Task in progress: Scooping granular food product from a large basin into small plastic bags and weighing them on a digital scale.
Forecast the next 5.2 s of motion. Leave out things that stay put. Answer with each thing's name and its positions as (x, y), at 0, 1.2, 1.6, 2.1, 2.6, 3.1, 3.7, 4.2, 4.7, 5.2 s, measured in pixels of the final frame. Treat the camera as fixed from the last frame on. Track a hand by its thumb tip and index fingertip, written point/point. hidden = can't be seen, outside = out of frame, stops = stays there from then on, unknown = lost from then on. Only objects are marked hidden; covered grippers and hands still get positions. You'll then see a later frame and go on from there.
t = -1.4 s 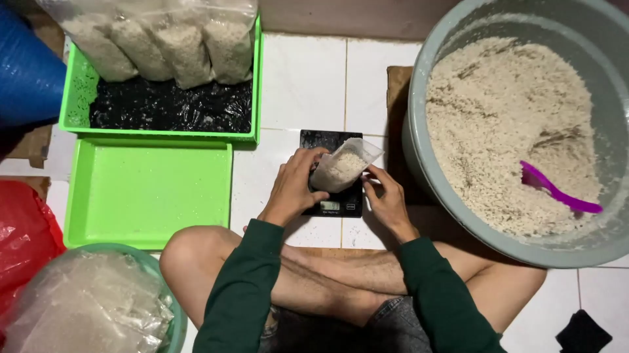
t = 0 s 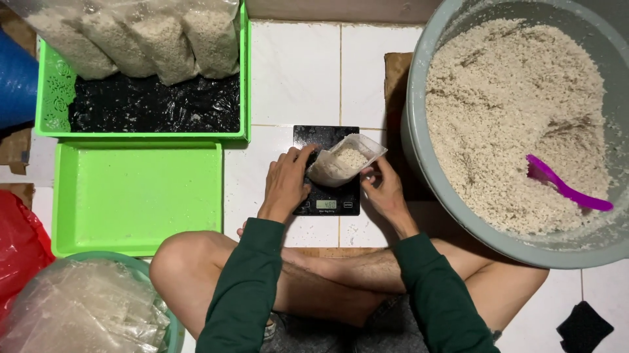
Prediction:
small clear plastic bag of grain: (343, 163) (346, 167) (507, 112) (473, 117) (487, 107) (485, 108) (502, 119) (502, 122) stops
purple plastic scoop: (564, 186) (564, 186) (564, 186) (554, 155) (526, 151) (510, 145) outside (551, 112) (530, 121) (531, 123)
left hand: (302, 186)/(314, 147) (315, 141)/(317, 146) (495, 62)/(483, 69) (451, 108)/(466, 74) (494, 145)/(476, 68) (477, 148)/(472, 72) (495, 151)/(487, 81) (497, 154)/(487, 95) (476, 131)/(475, 112) (473, 133)/(472, 115)
right hand: (366, 179)/(361, 158) (377, 179)/(377, 180) (548, 137)/(548, 140) (561, 158)/(563, 162) (564, 149)/(562, 151) (550, 132)/(538, 144) outside (604, 139)/(598, 136) (596, 133)/(582, 136) (601, 136)/(581, 132)

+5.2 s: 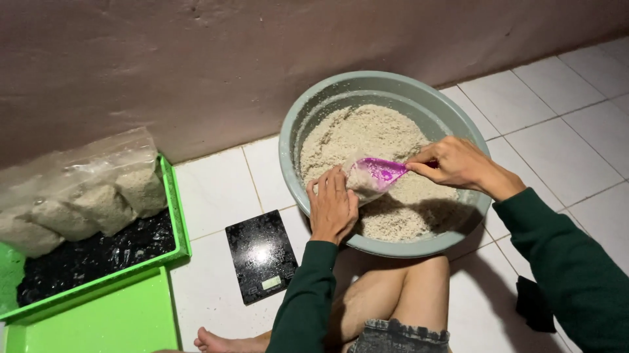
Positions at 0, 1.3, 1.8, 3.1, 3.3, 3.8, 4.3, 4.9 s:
small clear plastic bag of grain: (367, 178) (365, 172) (341, 181) (258, 259) (263, 255) (268, 244) stops
purple plastic scoop: (387, 171) (414, 178) (428, 184) stops
left hand: (351, 191)/(345, 180) (344, 188)/(338, 173) (325, 167)/(321, 164) (230, 265)/(234, 265) (240, 259)/(241, 261) (260, 280)/(245, 246) (236, 288)/(235, 262) (234, 288)/(230, 263)
right hand: (412, 166)/(405, 167) (412, 190)/(410, 168) (360, 187)/(364, 184) (277, 247)/(273, 248) (285, 239)/(281, 239) (291, 248)/(288, 230) (301, 248)/(285, 230) (294, 245)/(286, 235)

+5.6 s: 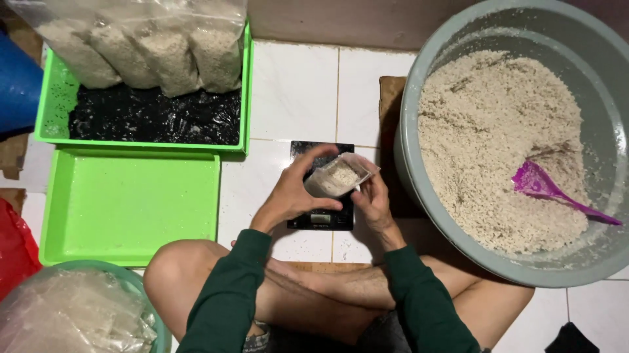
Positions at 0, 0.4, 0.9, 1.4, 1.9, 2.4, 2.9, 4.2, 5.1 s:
small clear plastic bag of grain: (339, 176) (341, 179) (344, 183) (386, 176) (489, 158) (488, 141) (487, 137) (492, 151) (504, 155)
purple plastic scoop: (554, 191) (554, 191) (554, 191) (554, 191) (554, 191) (553, 171) (562, 161) (522, 144) (541, 147)
left hand: (344, 211)/(335, 144) (342, 202)/(342, 162) (325, 192)/(323, 174) (362, 169)/(363, 160) (489, 130)/(490, 121) (505, 185)/(483, 104) (501, 170)/(480, 103) (510, 183)/(485, 116) (497, 171)/(474, 168)
right hand: (348, 194)/(354, 157) (339, 197)/(355, 165) (369, 192)/(375, 181) (416, 189)/(433, 189) (526, 184)/(535, 187) (585, 173)/(581, 169) (584, 181)/(593, 184) (566, 173)/(564, 177) (609, 159)/(594, 152)

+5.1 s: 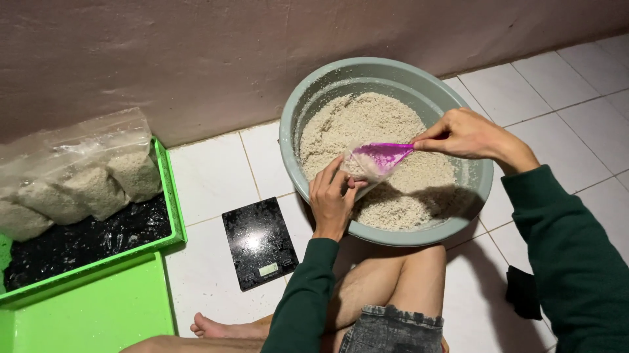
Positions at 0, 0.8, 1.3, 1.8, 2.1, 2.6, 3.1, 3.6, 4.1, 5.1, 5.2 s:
small clear plastic bag of grain: (368, 169) (362, 160) (354, 164) (341, 179) (346, 173) (275, 184) (252, 244) (270, 237) (272, 234) stops
purple plastic scoop: (391, 154) (442, 131) (419, 173) (427, 178) stops
left hand: (366, 182)/(349, 186) (360, 176)/(342, 188) (347, 177)/(330, 161) (321, 166)/(322, 156) (324, 161)/(321, 156) (245, 183)/(245, 179) (227, 253)/(226, 247) (255, 275)/(245, 240) (250, 265)/(244, 238) (234, 268)/(235, 245) (234, 269)/(235, 245)
right hand: (420, 148)/(415, 146) (468, 148)/(465, 145) (406, 184)/(400, 173) (367, 176)/(369, 176) (374, 172)/(375, 171) (305, 169)/(308, 171) (276, 235)/(274, 233) (289, 252)/(286, 232) (287, 252)/(283, 230) (288, 239)/(282, 225) (289, 239)/(283, 225)

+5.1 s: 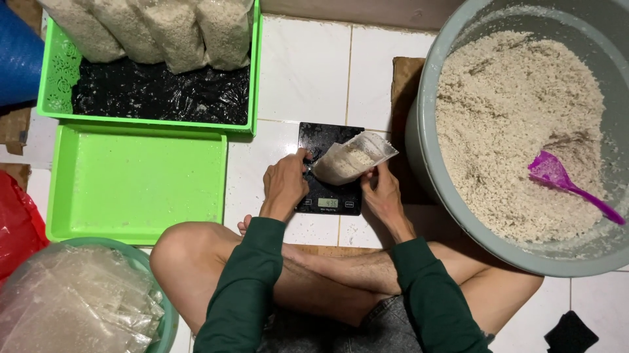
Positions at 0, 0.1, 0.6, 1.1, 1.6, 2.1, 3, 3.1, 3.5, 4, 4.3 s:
left hand: (297, 184)/(307, 159) (297, 184)/(306, 159) (331, 197)/(321, 121) (362, 183)/(359, 149) (350, 162)/(342, 147) (341, 155)/(338, 146) (349, 163)/(346, 155) stops
right hand: (365, 178)/(365, 159) (366, 178)/(366, 159) (364, 189)/(379, 146) (360, 178)/(379, 143) (362, 162)/(377, 146) (358, 162)/(377, 140) (351, 162)/(375, 145) (351, 161)/(379, 148) (363, 159)/(394, 143) (371, 166)/(398, 146) (373, 165)/(400, 149)

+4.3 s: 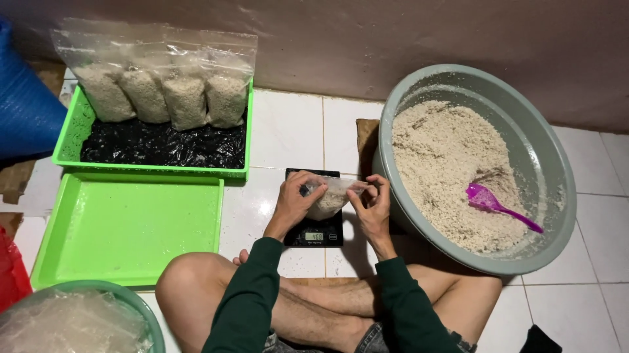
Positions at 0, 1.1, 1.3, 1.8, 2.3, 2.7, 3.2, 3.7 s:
left hand: (326, 189)/(324, 185) (326, 189)/(325, 184) (327, 189)/(325, 184) (328, 193)/(326, 186) (332, 193)/(327, 186) (327, 193)/(319, 182) (321, 189)/(313, 180) (311, 187)/(306, 172)
right hand: (348, 190)/(368, 178) (358, 193)/(376, 189) (355, 192)/(375, 189) (337, 193)/(365, 187) (335, 193)/(362, 186) stops

